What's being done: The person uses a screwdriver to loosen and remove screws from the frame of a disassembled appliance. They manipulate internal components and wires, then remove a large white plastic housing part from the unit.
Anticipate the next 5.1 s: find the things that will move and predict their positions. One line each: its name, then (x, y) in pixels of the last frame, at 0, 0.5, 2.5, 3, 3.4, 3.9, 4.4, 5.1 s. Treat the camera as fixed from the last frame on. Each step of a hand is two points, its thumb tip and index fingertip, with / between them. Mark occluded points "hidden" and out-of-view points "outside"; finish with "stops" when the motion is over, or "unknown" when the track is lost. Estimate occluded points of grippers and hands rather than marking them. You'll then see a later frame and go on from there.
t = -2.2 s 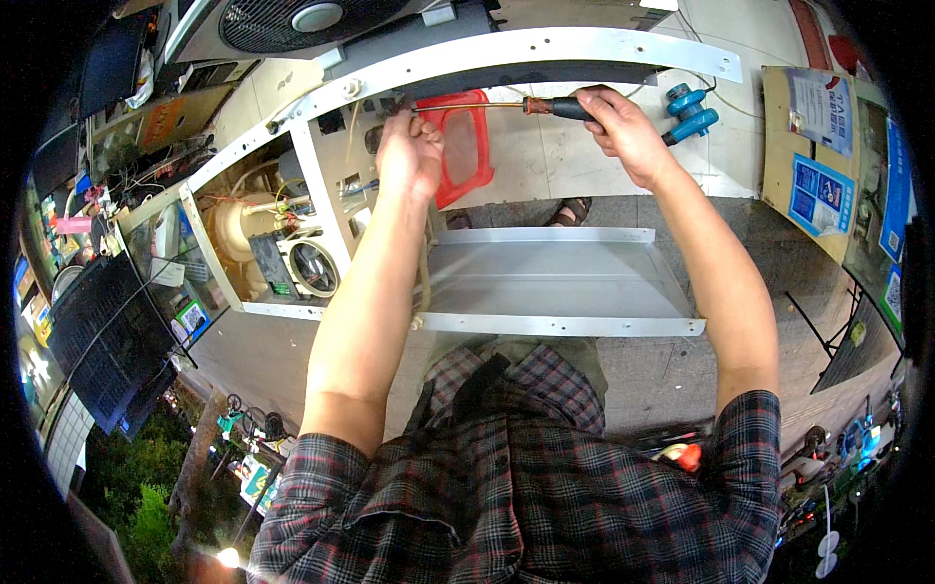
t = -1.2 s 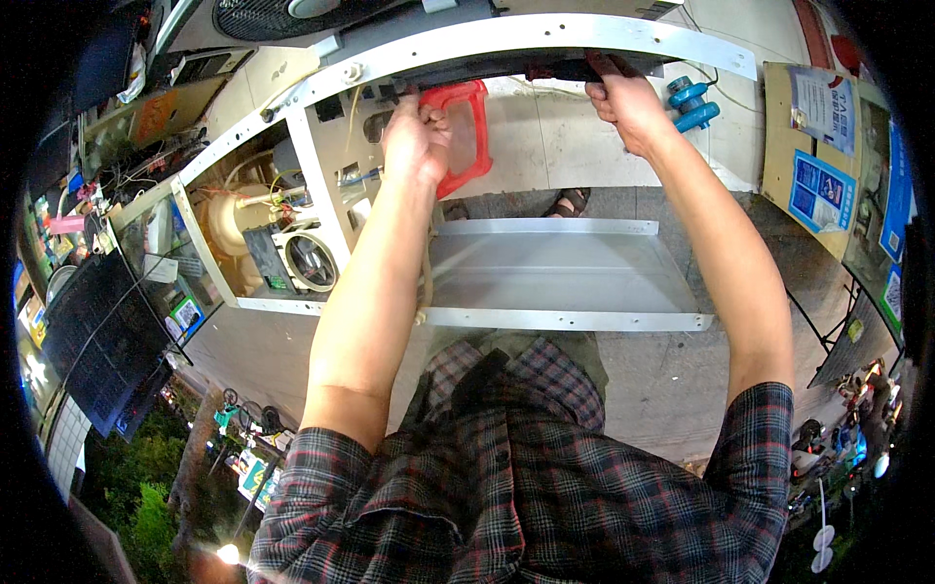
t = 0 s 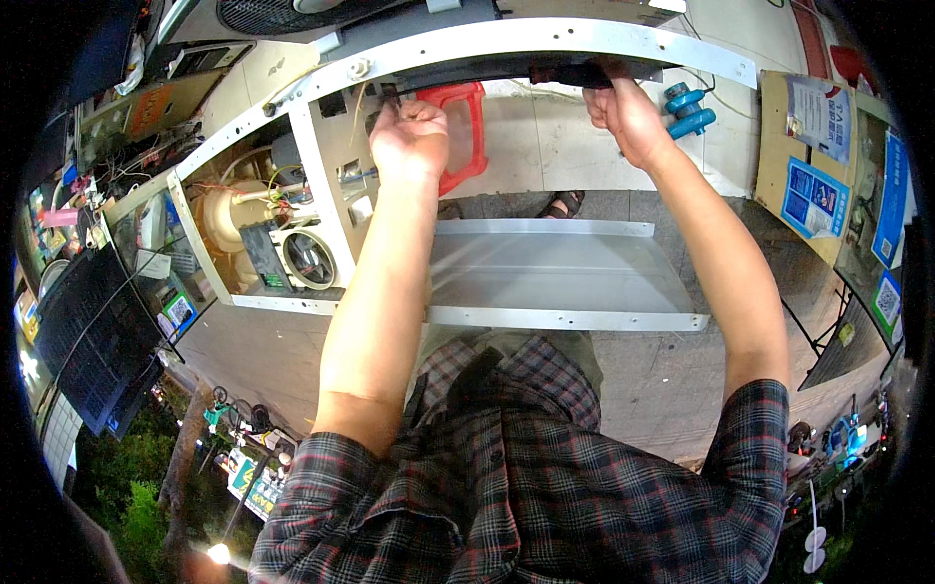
long screwdriver with black and red handle: (526, 74) (526, 75) (524, 76) (526, 80) (528, 83) (620, 136) (701, 211) (706, 236)
left hand: (389, 105)/(395, 104) (388, 104)/(393, 104) (388, 99)/(398, 103) (388, 92)/(395, 98) (389, 95)/(398, 98) (400, 108)/(421, 95) unknown
right hand: (604, 70)/(601, 90) (606, 70)/(603, 94) (610, 67)/(605, 85) (607, 70)/(602, 82) (605, 74)/(599, 89) (683, 133)/(671, 144) (767, 241)/(750, 244) (780, 268)/(760, 263)

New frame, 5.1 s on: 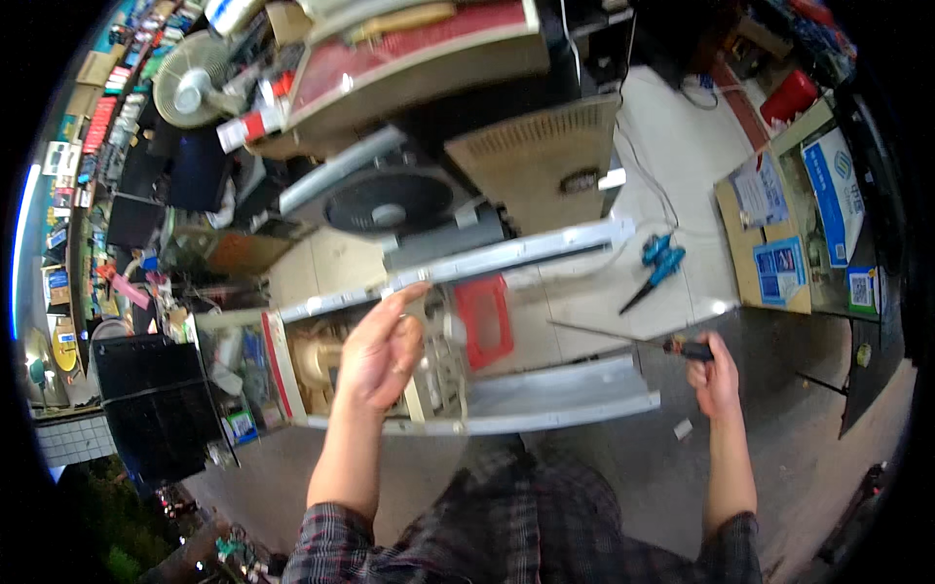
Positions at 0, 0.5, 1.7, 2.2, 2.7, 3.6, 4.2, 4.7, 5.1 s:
long screwdriver with black and red handle: (653, 343) (610, 338) (587, 334) (535, 287) (526, 282) (523, 272) stops
left hand: (396, 299)/(418, 283) (455, 329)/(462, 326) (469, 326)/(478, 327) (459, 290)/(465, 286) (449, 291)/(456, 286) (458, 288)/(464, 279) stops
right hand: (718, 338)/(702, 343) (688, 319)/(672, 326) (654, 322)/(644, 329) (581, 279)/(576, 283) (569, 270)/(565, 276) (565, 259)/(568, 269) (559, 261)/(566, 265) stops

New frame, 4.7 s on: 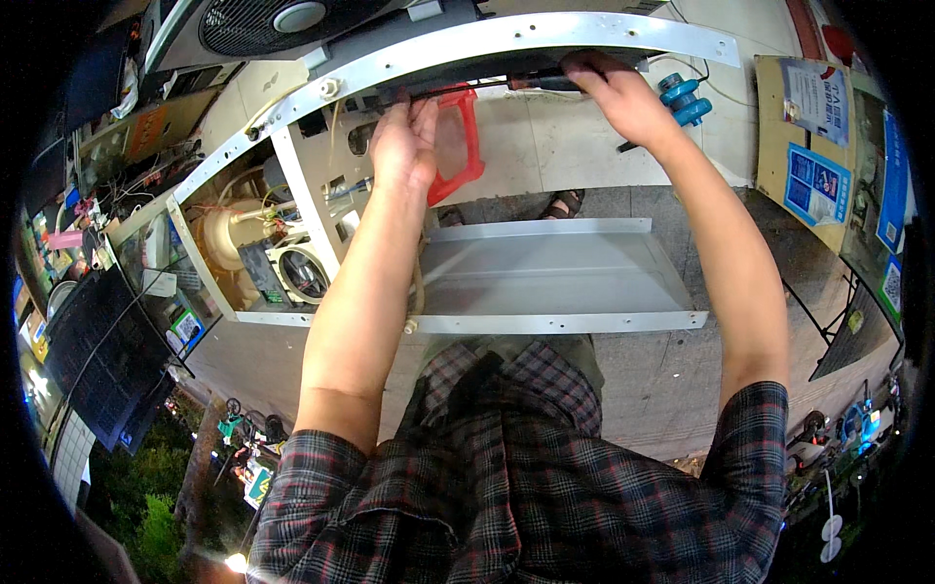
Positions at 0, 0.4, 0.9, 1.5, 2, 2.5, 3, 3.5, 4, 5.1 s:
left hand: (398, 104)/(406, 96) (394, 102)/(402, 93) (389, 106)/(401, 98) (395, 105)/(413, 100) (305, 157)/(305, 152) (297, 155)/(317, 150) (296, 155)/(315, 151) (294, 155)/(313, 154) (295, 157)/(313, 152) (303, 145)/(319, 142)
right hand: (569, 76)/(568, 68) (564, 72)/(570, 72) (563, 70)/(573, 78) (567, 68)/(580, 90) (564, 69)/(568, 67) (559, 76)/(555, 63) (556, 72)/(554, 72) (553, 64)/(546, 68) (550, 78)/(544, 64) (550, 73)/(551, 82)

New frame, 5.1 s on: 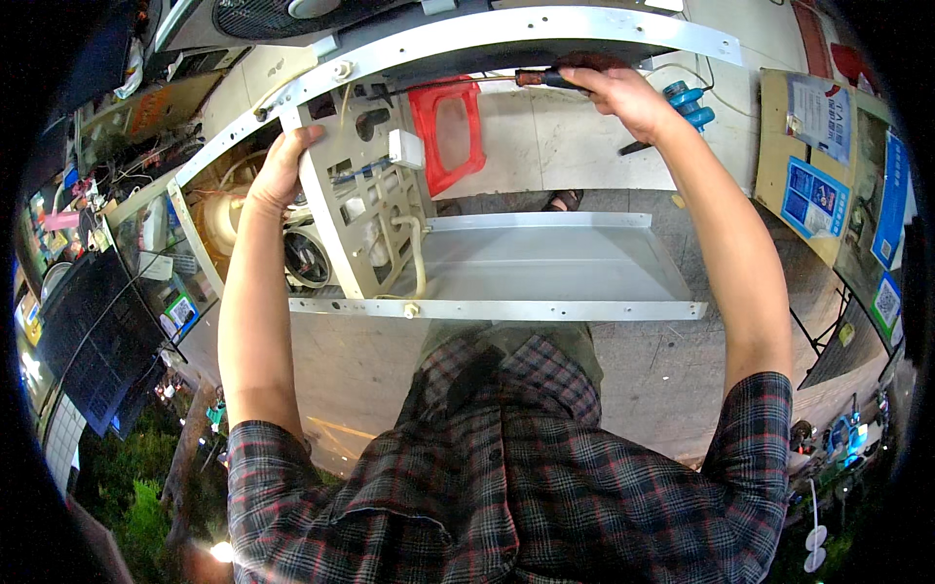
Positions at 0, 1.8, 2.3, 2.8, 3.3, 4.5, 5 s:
long screwdriver with black and red handle: (510, 77) (370, 329) (379, 371) (378, 353) (391, 357) (363, 351) (379, 356)
left hand: (314, 129)/(329, 127) (373, 339)/(381, 347) (385, 378)/(391, 383) (379, 362)/(389, 365) (393, 367)/(402, 374) (363, 357)/(372, 362) (382, 368)/(389, 374)
right hand: (564, 75)/(563, 83) (360, 399)/(373, 377) (321, 344)/(328, 318) (274, 181)/(266, 174) (302, 164)/(300, 152) (441, 112)/(439, 117) (423, 88)/(409, 99)

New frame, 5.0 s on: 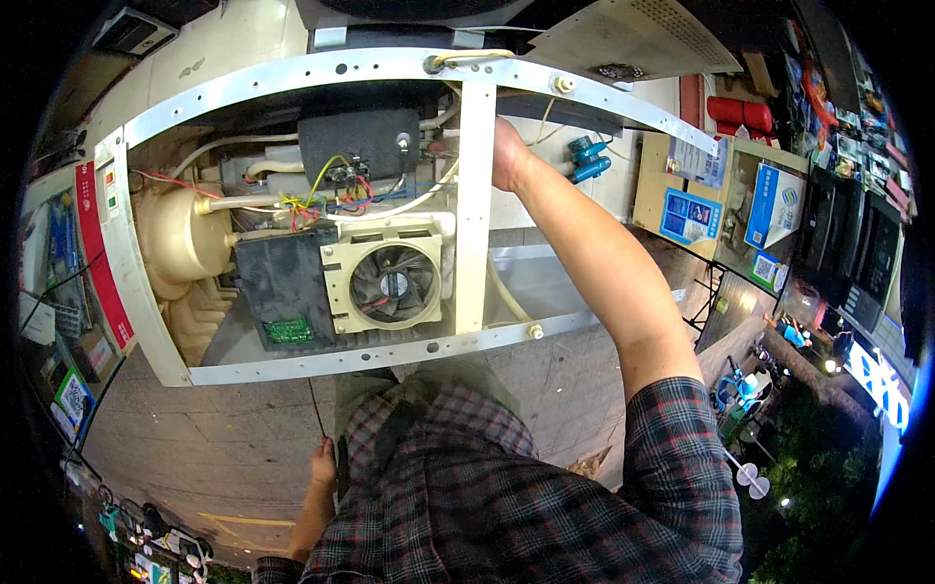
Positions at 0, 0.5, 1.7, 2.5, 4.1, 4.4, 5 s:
left hand: (331, 439)/(334, 444) (327, 442)/(330, 445) (326, 431)/(334, 433) (321, 433)/(331, 438) (317, 418)/(324, 424) (319, 423)/(331, 429) (323, 437)/(333, 443)
right hand: (468, 116)/(439, 122) (454, 114)/(432, 127) (349, 111)/(380, 111) (321, 118)/(355, 117) (468, 362)/(471, 352) (492, 353)/(495, 348) (473, 386)/(486, 372)

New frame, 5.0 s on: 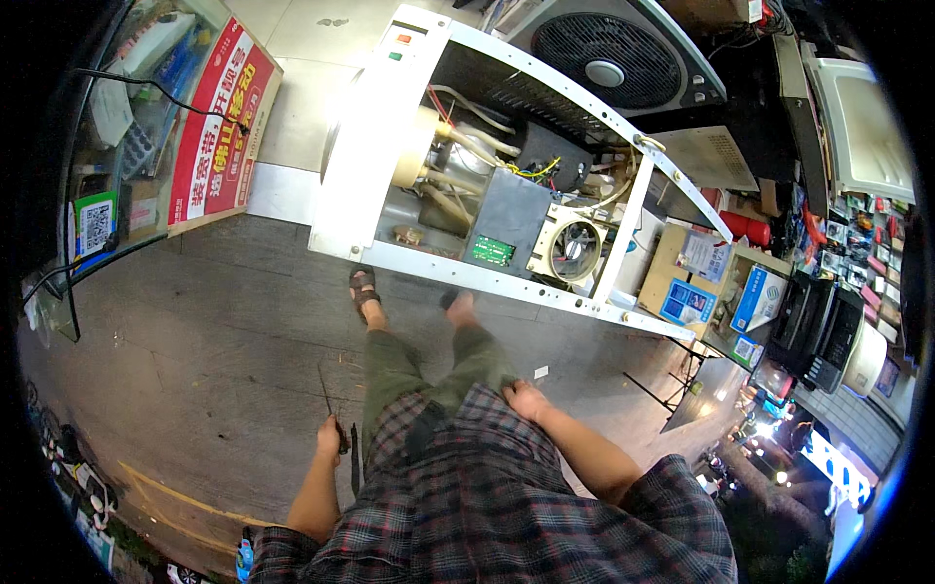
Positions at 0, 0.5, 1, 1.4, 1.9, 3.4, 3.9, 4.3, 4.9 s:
long screwdriver with black and red handle: (330, 410) (328, 393) (317, 386) (327, 413) hidden (306, 353) (304, 375) (306, 390) (103, 429)
left hand: (332, 414)/(341, 424) (331, 399)/(335, 404) (324, 392)/(326, 389) (339, 434)/(330, 426) (368, 455)/(362, 456) (312, 374)/(307, 365) (327, 401)/(316, 388) (321, 409)/(304, 396) (124, 453)/(113, 433)
right hand: (503, 394)/(513, 387) (499, 399)/(502, 395) (503, 369)/(509, 363) (498, 373)/(503, 360) (499, 377)/(504, 367) (492, 382)/(487, 372) (468, 359)/(469, 358) (503, 362)/(507, 360) (418, 371)/(426, 358)

